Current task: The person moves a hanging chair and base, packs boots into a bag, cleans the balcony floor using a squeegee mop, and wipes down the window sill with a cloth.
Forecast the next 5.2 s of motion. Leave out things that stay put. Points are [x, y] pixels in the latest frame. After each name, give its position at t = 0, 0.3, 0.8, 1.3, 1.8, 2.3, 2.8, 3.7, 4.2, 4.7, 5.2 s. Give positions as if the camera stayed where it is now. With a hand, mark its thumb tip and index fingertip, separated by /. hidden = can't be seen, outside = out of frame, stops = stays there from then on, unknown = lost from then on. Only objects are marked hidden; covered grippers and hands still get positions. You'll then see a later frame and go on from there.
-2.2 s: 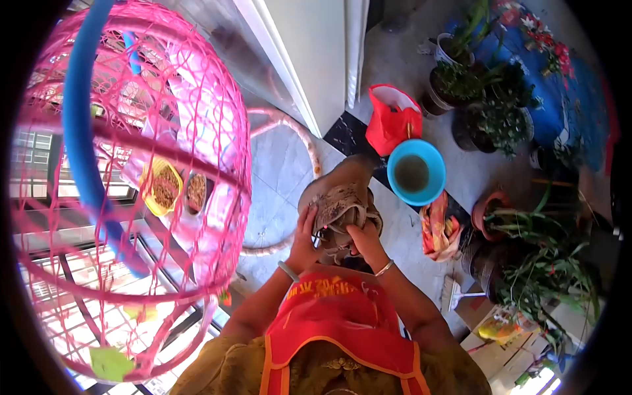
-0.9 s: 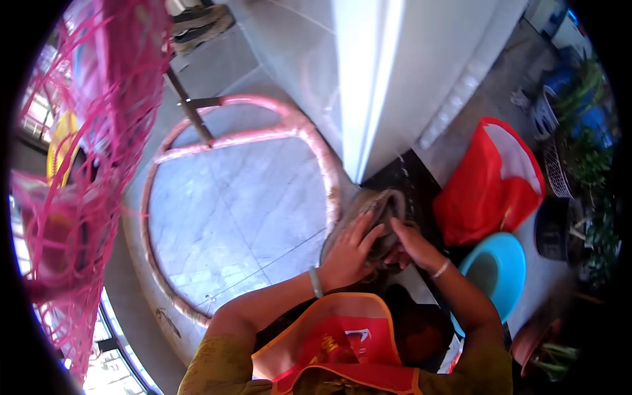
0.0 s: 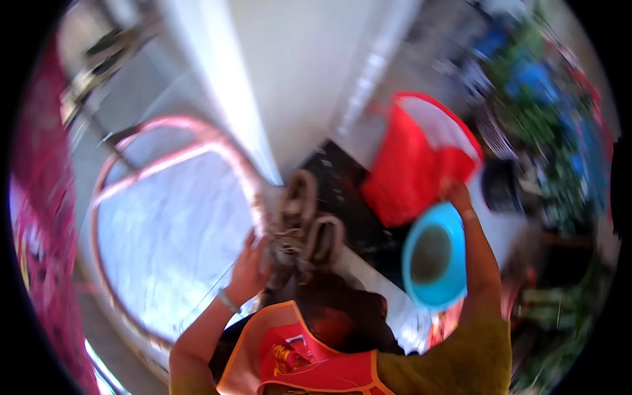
pair of brown lace-up boots: [304, 232] [298, 231] [304, 236] [302, 239] [299, 241] [294, 253] [294, 253] [294, 253] [294, 253] [294, 253] [336, 258]
pink hanging chair stand with ring base: [178, 227] [178, 227] [178, 227] [178, 227] [178, 227] [178, 227] [178, 227] [178, 227] [166, 257] [169, 255] [175, 254]
left hand: [271, 265]/[266, 235] [269, 267]/[264, 239] [273, 279]/[270, 251] [271, 280]/[270, 254] [265, 285]/[265, 260] [248, 283]/[246, 261] [197, 312]/[190, 302] [233, 352]/[235, 352] stops
right hand: [447, 187]/[447, 186] [438, 196]/[440, 196] [442, 216]/[445, 217] [452, 183]/[455, 178] [448, 202]/[447, 204] [417, 175]/[414, 171] [250, 248]/[243, 240] [265, 244]/[268, 234] [254, 243]/[257, 237] [257, 242]/[262, 232] [324, 227]/[329, 222]

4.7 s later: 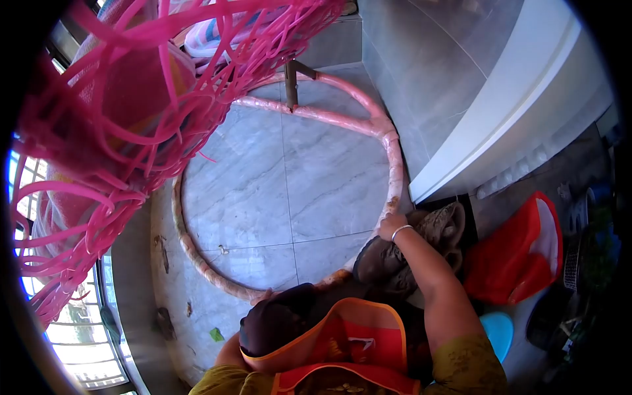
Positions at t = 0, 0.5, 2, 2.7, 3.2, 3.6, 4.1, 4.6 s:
pair of brown lace-up boots: [420, 247] [433, 279] [459, 232] stops
red tote bag: [516, 252] [516, 252] [516, 252] [516, 252] [516, 252] [516, 252] [516, 252] [519, 202]
pink hanging chair stand with ring base: [288, 188] [288, 191] [292, 181] [290, 178] [290, 176] [296, 172] [298, 168] [298, 168]
left hand: [260, 310]/[257, 313] [262, 309]/[259, 313] [259, 291]/[251, 299] [256, 289]/[246, 297] [256, 289]/[246, 297] [258, 283]/[253, 289] [285, 267]/[282, 266] [451, 186]/[452, 168]
right hand: [378, 229]/[384, 224] [434, 251]/[436, 250] [384, 196]/[398, 195] [383, 196]/[398, 196] [382, 196]/[397, 194] [391, 200]/[397, 199] [569, 166]/[567, 163] [540, 215]/[546, 216]

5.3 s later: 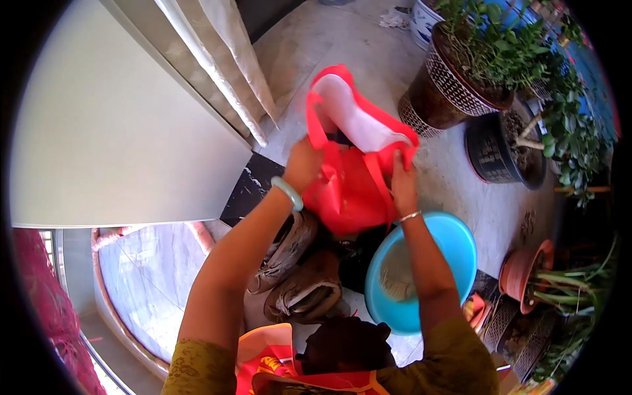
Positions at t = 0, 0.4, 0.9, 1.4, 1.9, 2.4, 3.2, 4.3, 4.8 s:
pair of brown lace-up boots: [296, 272] [296, 272] [296, 272] [296, 272] [296, 272] [296, 272] [296, 272] [280, 273] [239, 301]
red tote bag: [355, 158] [370, 151] [161, 344] hidden [126, 370] [76, 268] [113, 197] [85, 268] [85, 268]
left hand: [323, 144]/[320, 132] [322, 157]/[323, 153] [324, 298]/[328, 275] unknown
right hand: [397, 152]/[396, 151] [438, 127]/[425, 122] [568, 189]/[570, 135] unknown

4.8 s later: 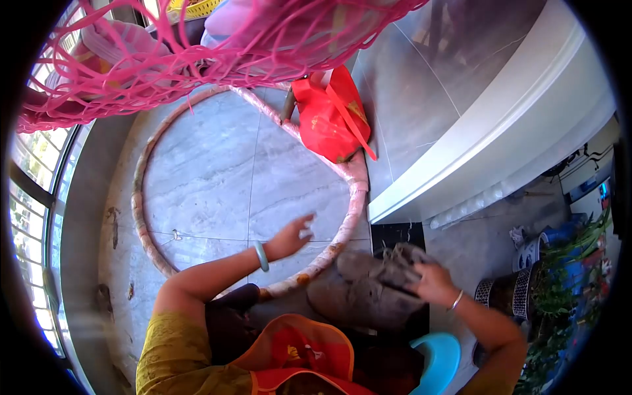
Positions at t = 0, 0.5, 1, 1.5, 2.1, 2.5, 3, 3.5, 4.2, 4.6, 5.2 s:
pair of brown lace-up boots: [375, 286] [375, 110] [352, 99] [349, 95] stops
left hand: [311, 240]/[313, 218] [287, 354]/[305, 323] [292, 317]/[298, 275] [321, 351]/[340, 329] [332, 354]/[346, 338] [328, 345]/[344, 332] [322, 333]/[334, 324] [287, 317]/[287, 302] [281, 353]/[288, 341] [217, 366]/[221, 355] [177, 354]/[178, 349]
right hand: [407, 287]/[415, 274] [407, 92]/[401, 84] [354, 92]/[361, 78] [330, 273]/[327, 270] [320, 315]/[320, 314] [361, 320]/[358, 319] [390, 347]/[387, 343] [314, 283]/[309, 272] [315, 291]/[299, 268] [267, 269]/[268, 260] [169, 300]/[171, 297]

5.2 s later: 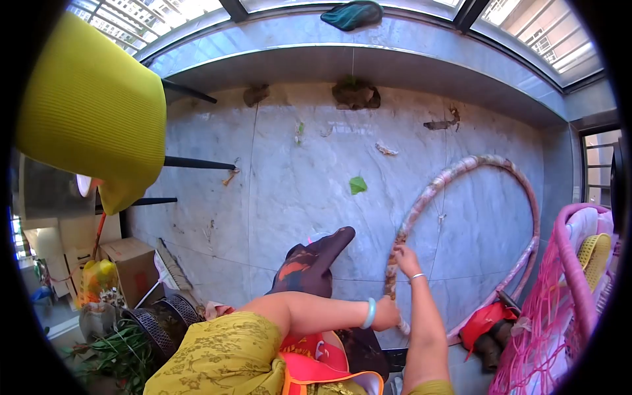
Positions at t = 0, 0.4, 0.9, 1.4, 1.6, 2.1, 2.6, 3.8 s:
grey-green rag: [355, 95] [355, 95] [355, 95] [355, 95] [355, 95] [355, 95] [352, 97] [165, 170]
left hand: [383, 324]/[385, 320] [337, 337]/[347, 330] [312, 303]/[325, 289] [331, 223]/[341, 203] [347, 212]/[354, 191] [310, 174]/[317, 182] [313, 155]/[322, 166] [150, 211]/[168, 198]
right hand: [396, 252]/[396, 247] [344, 301]/[344, 294] [344, 298]/[342, 293] [370, 198]/[363, 198] [389, 145]/[383, 145] [372, 105]/[372, 106] [359, 109]/[366, 105] [182, 98]/[219, 107]

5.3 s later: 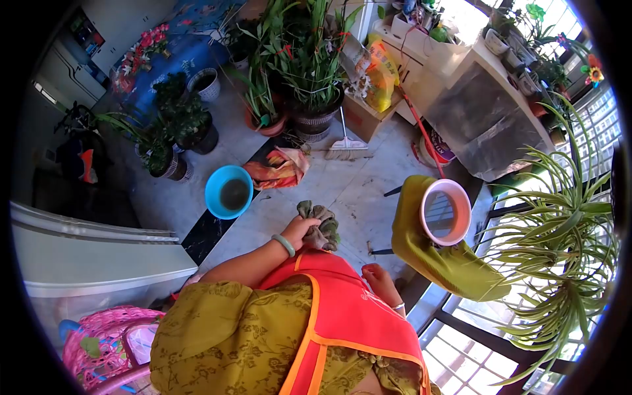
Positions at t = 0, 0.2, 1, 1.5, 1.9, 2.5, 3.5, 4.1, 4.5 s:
grey-green rag: [320, 225] [322, 213] [338, 189] [363, 212] [357, 223] [377, 162] [374, 172] stops
left hand: [319, 222]/[324, 217] [321, 202]/[323, 202] [357, 156]/[358, 160] [383, 189]/[386, 192] [392, 215]/[390, 216] [407, 172]/[405, 177] [317, 189]/[319, 186] [349, 126]/[349, 124] [341, 121]/[335, 116]
right hand: [365, 272]/[364, 270] [370, 261]/[370, 259] [355, 208]/[355, 213] [356, 245]/[355, 249] [360, 273]/[359, 274] [356, 264]/[352, 265] [344, 295]/[344, 295] [336, 213]/[333, 217] [331, 178]/[328, 180]

